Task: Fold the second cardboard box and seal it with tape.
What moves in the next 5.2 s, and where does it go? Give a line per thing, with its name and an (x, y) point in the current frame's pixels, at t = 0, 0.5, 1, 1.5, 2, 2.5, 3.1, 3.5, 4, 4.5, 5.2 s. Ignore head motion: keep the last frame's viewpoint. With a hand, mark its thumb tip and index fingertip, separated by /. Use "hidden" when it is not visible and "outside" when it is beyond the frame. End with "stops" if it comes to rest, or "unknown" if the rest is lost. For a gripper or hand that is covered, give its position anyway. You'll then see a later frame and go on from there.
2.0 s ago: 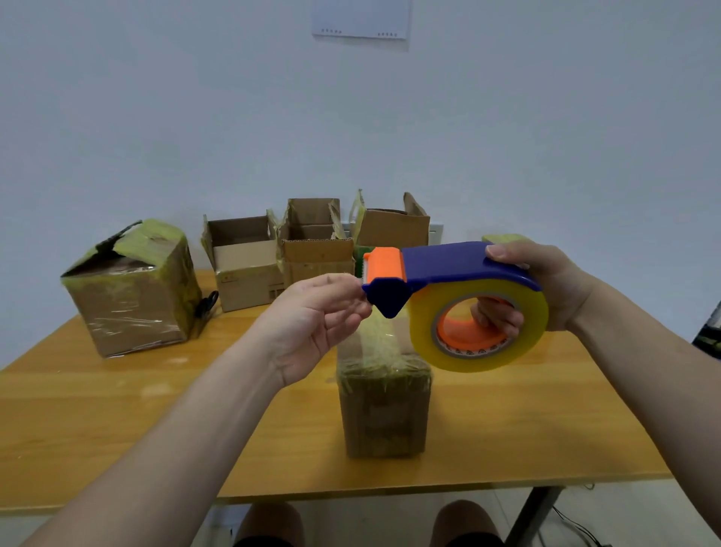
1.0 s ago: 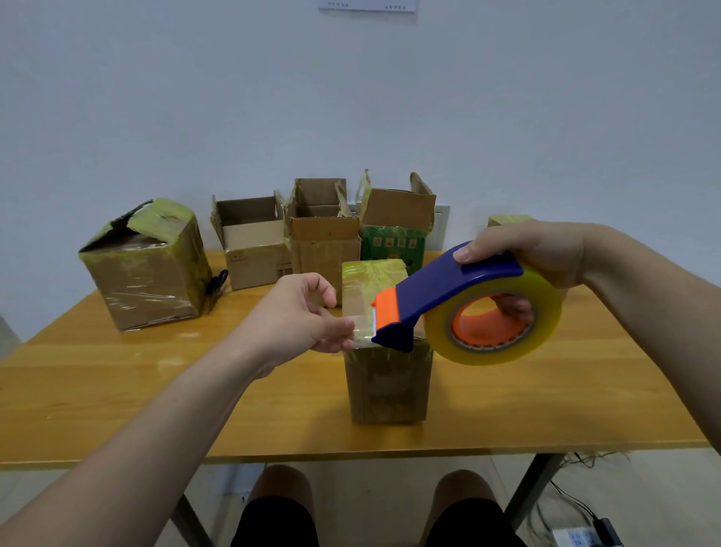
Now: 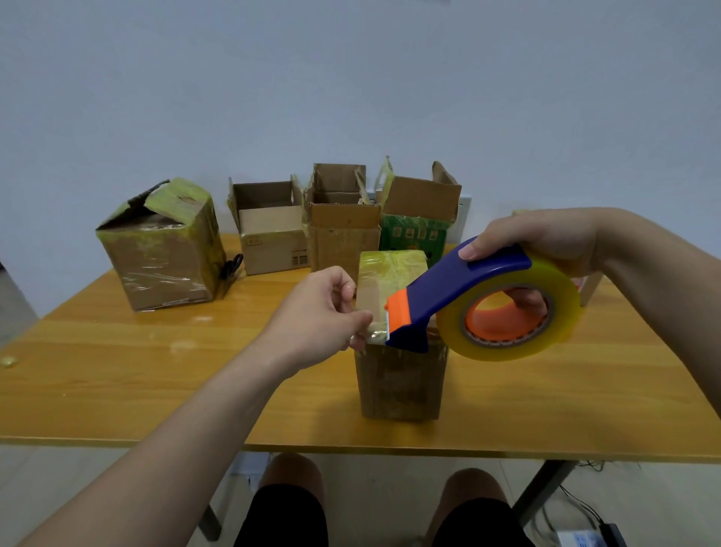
blue and orange tape dispenser: (489, 298) (496, 297) (499, 298) (507, 306) (505, 304) (544, 312) (588, 315) (586, 319) (542, 342) (509, 228) (421, 220)
small brown taped cardboard box: (400, 344) (400, 344) (400, 344) (400, 344) (416, 343) (415, 340) (428, 342) (431, 342) (428, 340) (428, 337) (413, 329)
left hand: (368, 312)/(350, 304) (373, 315)/(354, 304) (381, 309)/(363, 292) (367, 310)/(360, 324) (446, 224)/(446, 244) (486, 275)/(453, 268) (497, 293)/(467, 312) (505, 306)/(462, 321) (493, 330)/(475, 290) (481, 338)/(450, 309) (399, 300)/(407, 310)
right hand: (461, 260)/(461, 291) (471, 275)/(491, 293) (481, 268)/(479, 286) (489, 272)/(481, 296) (480, 266)/(477, 295) (521, 281)/(538, 308) (564, 287)/(562, 307) (559, 296)/(550, 306) (489, 328)/(511, 335) (484, 195)/(510, 225) (426, 217)/(413, 232)

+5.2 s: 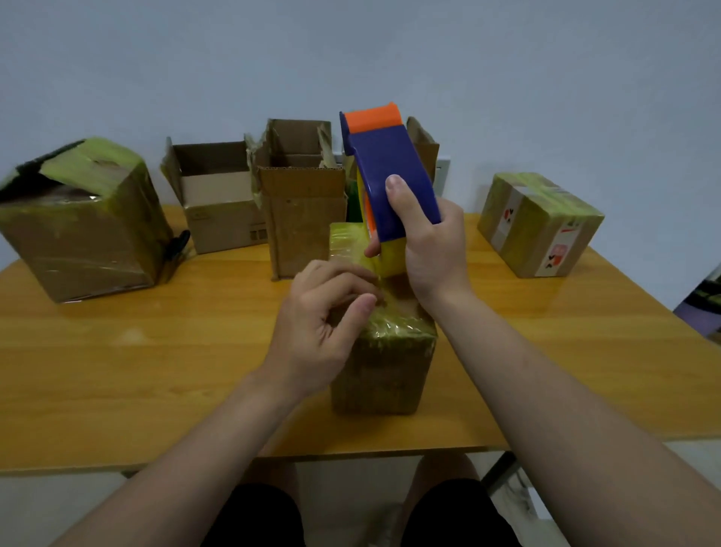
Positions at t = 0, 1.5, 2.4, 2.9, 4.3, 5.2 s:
blue and orange tape dispenser: (389, 186) (403, 188) (403, 192) (417, 195) (474, 189) (564, 238)
small brown taped cardboard box: (379, 327) (391, 318) (388, 318) (386, 321) (380, 324) (467, 305)
left hand: (364, 287)/(375, 296) (456, 330)/(424, 327) (352, 292)/(375, 285) (339, 295)/(367, 278) (430, 301)/(403, 251) (473, 369)/(435, 309)
right hand: (395, 182)/(379, 202) (413, 194)/(393, 212) (422, 201)/(394, 226) (435, 207)/(401, 221) (471, 188)/(455, 189) (565, 225)/(540, 255)

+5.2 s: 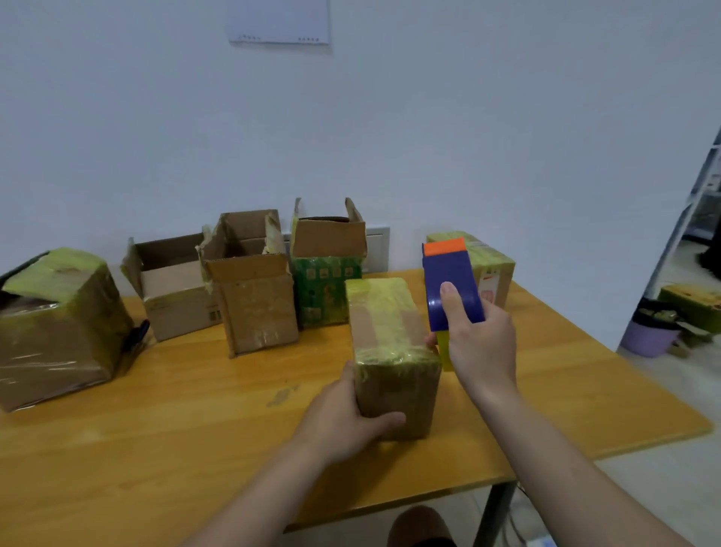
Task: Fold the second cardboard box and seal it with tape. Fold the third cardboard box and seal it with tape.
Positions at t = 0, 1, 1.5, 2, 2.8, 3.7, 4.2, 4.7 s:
blue and orange tape dispenser: (451, 293) (478, 314) (438, 297) (432, 293) (403, 262) (410, 260) (376, 259) (378, 279)
small brown taped cardboard box: (391, 359) (440, 275) (340, 312) stops
green printed cardboard box: (328, 266) (328, 266) (328, 266) (338, 282) (343, 377) (340, 366) (334, 370) (329, 375)
left hand: (407, 416)/(374, 364) (430, 316)/(408, 304) (365, 248)/(361, 213) (349, 244)/(354, 240) (370, 335)/(374, 322) (344, 345)/(312, 306) (342, 260)/(341, 263) (327, 285)/(328, 271)
right hand: (447, 284)/(439, 308) (477, 302)/(464, 318) (436, 301)/(424, 309) (433, 283)/(420, 297) (367, 270)/(406, 287) (379, 270)/(406, 277) (343, 271)/(390, 285) (344, 289)/(385, 305)

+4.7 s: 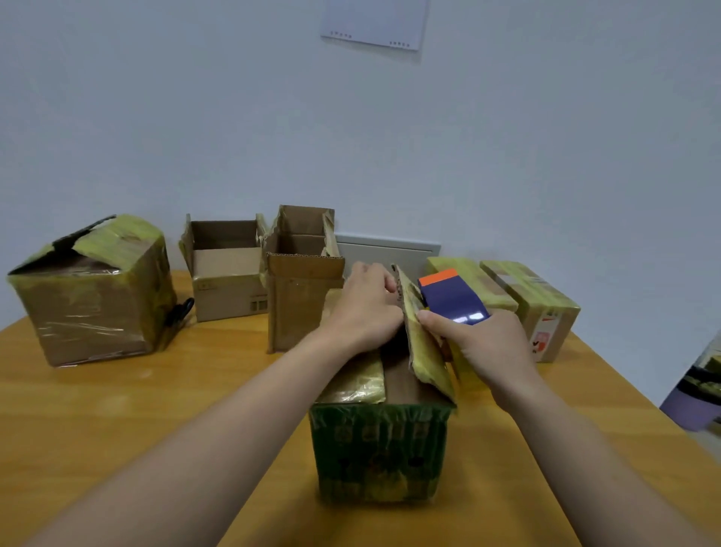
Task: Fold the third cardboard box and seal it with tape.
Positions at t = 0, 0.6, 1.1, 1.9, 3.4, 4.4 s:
blue and orange tape dispenser: (454, 307) (445, 302) (447, 269) (410, 281) (405, 302) (408, 309)
green printed cardboard box: (379, 397) (383, 403) (382, 419) (374, 383) (385, 421) (385, 421)
left hand: (392, 302)/(395, 287) (390, 319)/(405, 311) (424, 361)/(366, 322) (372, 389)/(340, 325) (321, 304)/(339, 300) (304, 330)/(320, 326)
right hand: (418, 313)/(453, 336) (407, 319)/(455, 336) (458, 228)/(439, 264) (419, 241)/(408, 267) (425, 270)/(415, 290) (412, 259)/(403, 286)

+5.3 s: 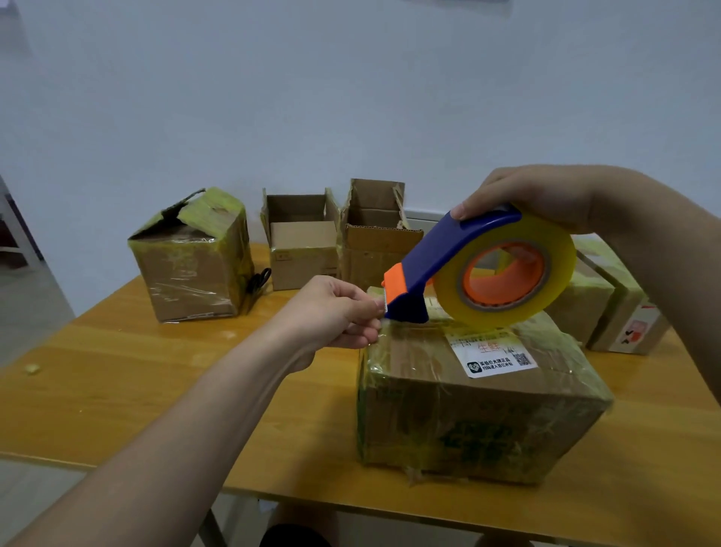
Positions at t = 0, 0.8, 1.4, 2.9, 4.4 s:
blue and orange tape dispenser: (487, 266) (476, 281) (478, 282) (487, 279) (552, 290)
left hand: (377, 308)/(381, 319) (378, 309)/(371, 322) (377, 289)/(365, 327) (415, 244)/(427, 264) (472, 364)/(430, 286)
right hand: (446, 220)/(460, 243) (437, 234)/(438, 248) (439, 240)/(442, 254) (464, 215)/(451, 249) (512, 254)/(528, 276)

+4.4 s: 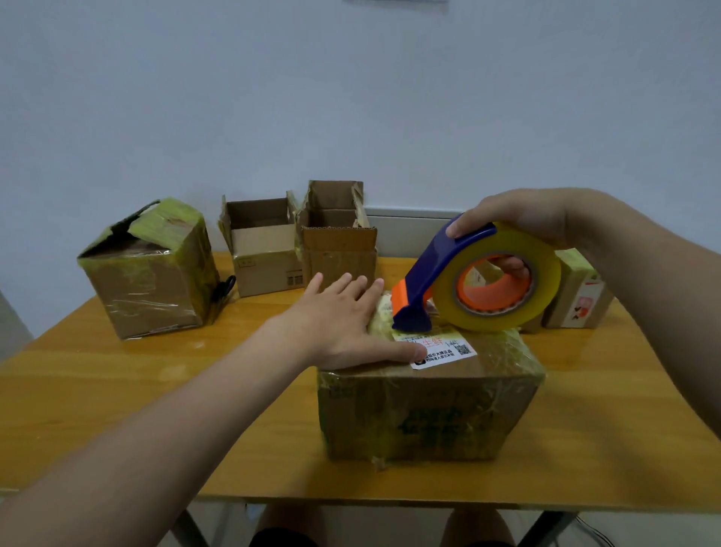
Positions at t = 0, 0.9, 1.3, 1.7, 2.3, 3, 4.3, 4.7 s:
blue and orange tape dispenser: (482, 275) (415, 269) (411, 272) (439, 269) (460, 280) (459, 278) (494, 277) (496, 290)
green printed cardboard box: (424, 381) (361, 376) (357, 375) stops
left hand: (418, 351)/(384, 280) (372, 376)/(356, 281) (366, 373)/(351, 282) (364, 372)/(353, 283) (372, 343)/(353, 271) (392, 399)/(375, 294) (408, 381)/(395, 285) (423, 370)/(387, 277)
right hand: (442, 244)/(463, 264) (388, 215)/(387, 242) (403, 208)/(397, 244) (426, 211)/(417, 244) (439, 224)/(449, 266) (429, 231)/(434, 259) (475, 222)/(463, 246) (467, 247)/(466, 264)

